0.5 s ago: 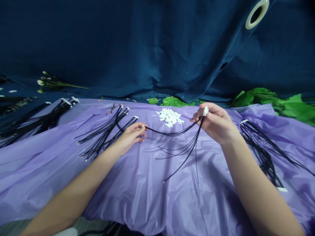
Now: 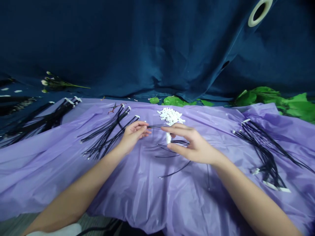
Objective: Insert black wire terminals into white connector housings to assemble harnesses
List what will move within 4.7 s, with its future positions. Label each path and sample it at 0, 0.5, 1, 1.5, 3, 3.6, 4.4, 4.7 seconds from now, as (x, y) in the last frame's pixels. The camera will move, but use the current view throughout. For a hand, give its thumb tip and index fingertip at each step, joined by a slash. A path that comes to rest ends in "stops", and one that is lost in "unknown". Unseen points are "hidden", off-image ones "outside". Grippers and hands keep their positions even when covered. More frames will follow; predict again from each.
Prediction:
black wire harness with white connectors: (177, 141) (167, 137) (164, 138) (164, 138) (163, 137) (167, 139) (168, 139) (164, 138)
left hand: (148, 127)/(147, 126) (156, 136)/(155, 131) (155, 134)/(153, 126) (156, 137)/(156, 131) (155, 136)/(155, 126) (152, 137)/(153, 128) (153, 136)/(154, 127) (150, 134)/(150, 125)
right hand: (170, 146)/(161, 130) (158, 147)/(158, 137) (158, 153)/(155, 142) (158, 150)/(159, 142) (166, 138)/(171, 131) (184, 121)/(182, 125) (181, 118)/(178, 122) (174, 124)/(175, 129)

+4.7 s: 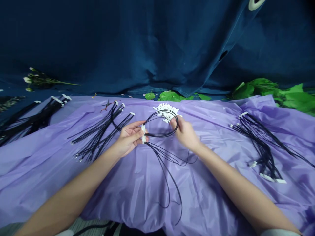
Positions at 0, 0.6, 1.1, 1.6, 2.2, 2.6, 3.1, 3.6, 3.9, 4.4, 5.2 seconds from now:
black wire harness with white connectors: (160, 136) (161, 135) (160, 140) (158, 140) (158, 141) (158, 139) (159, 139) (158, 142) (159, 139) (159, 138) (203, 91)
left hand: (145, 133)/(145, 122) (147, 132)/(147, 122) (144, 136)/(146, 125) (144, 135)/(144, 124) (143, 136)/(145, 125) (144, 135)/(145, 124) (143, 135)/(144, 124) (143, 138)/(145, 127) (144, 136)/(146, 125) (145, 135)/(147, 124) (186, 85)/(184, 71)
right hand: (171, 121)/(172, 126) (178, 117)/(172, 124) (175, 118)/(174, 122) (167, 134)/(165, 128) (166, 127)/(167, 125) (174, 136)/(167, 126) (181, 125)/(181, 128) (169, 125)/(169, 129) (171, 131)/(172, 129) (173, 127)/(172, 126) (253, 26)/(242, 49)

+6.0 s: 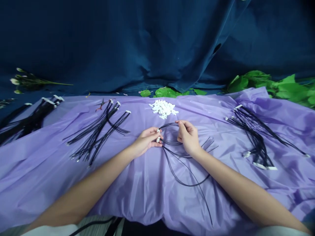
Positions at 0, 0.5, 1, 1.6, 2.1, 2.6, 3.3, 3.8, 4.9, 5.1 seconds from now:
left hand: (162, 133)/(162, 132) (161, 133)/(163, 130) (159, 128)/(160, 131) (157, 131)/(158, 134) (158, 131)/(158, 136) (159, 133)/(159, 137) (157, 132)/(157, 135) (155, 130)/(155, 132) (158, 135)/(160, 137) (158, 135)/(159, 138)
right hand: (179, 121)/(176, 123) (179, 119)/(176, 121) (177, 123)/(173, 123) (163, 148)/(159, 149) (164, 150)/(163, 150) (165, 151)/(163, 152) (178, 144)/(180, 145) (239, 109)/(231, 123) (167, 143)/(165, 142) (166, 143)/(164, 142)

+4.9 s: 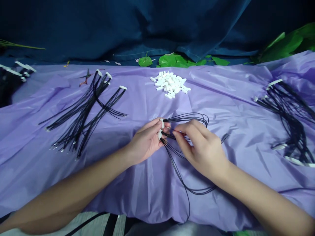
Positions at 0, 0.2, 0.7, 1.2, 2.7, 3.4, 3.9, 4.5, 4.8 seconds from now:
left hand: (164, 122)/(167, 124) (164, 121)/(166, 125) (166, 122)/(174, 124) (166, 123)/(176, 124) (166, 124)/(173, 127) (166, 123)/(173, 126) (166, 122)/(171, 126) (164, 120)/(169, 123) (165, 121)/(168, 123)
right hand: (179, 134)/(175, 132) (177, 134)/(174, 131) (175, 134)/(173, 131) (175, 134)/(173, 132) (175, 134)/(173, 131) (172, 135)/(171, 131) (168, 133)/(168, 132) (181, 137)/(171, 132) (189, 145)/(183, 138)

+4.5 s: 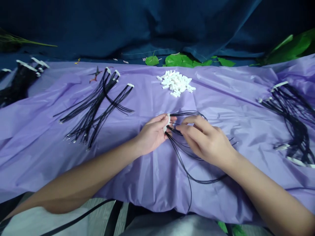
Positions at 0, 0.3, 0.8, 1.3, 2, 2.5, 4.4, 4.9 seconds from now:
left hand: (171, 116)/(175, 119) (171, 117)/(175, 119) (171, 118)/(175, 120) (170, 118)/(174, 118) (169, 117)/(172, 118) (169, 118)/(172, 119) (172, 119)/(176, 121) (175, 122)/(180, 125)
right hand: (187, 132)/(177, 127) (194, 139)/(188, 133) (194, 129)/(190, 133) (191, 134)/(189, 132) (181, 153)/(176, 153) (183, 154)/(176, 153) outside/(270, 98) (189, 137)/(185, 136)

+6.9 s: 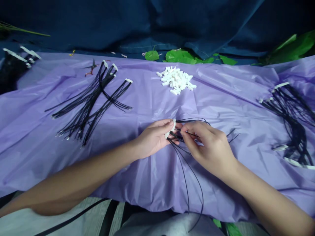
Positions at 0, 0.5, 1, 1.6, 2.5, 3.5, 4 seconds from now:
black wire harness with white connectors: (183, 138) (183, 139) (183, 138) (181, 135) (181, 131) (184, 132) (181, 130)
left hand: (175, 123)/(181, 128) (177, 123)/(180, 129) (177, 122)/(178, 127) (173, 118)/(179, 121) (174, 116)/(177, 118) (170, 110)/(174, 115) (169, 107)/(172, 111)
right hand: (185, 135)/(183, 133) (184, 134)/(180, 131) (180, 132)/(178, 128) (187, 137)/(184, 134) (179, 140)/(179, 141) (177, 150)/(177, 156) (188, 142)/(185, 143)

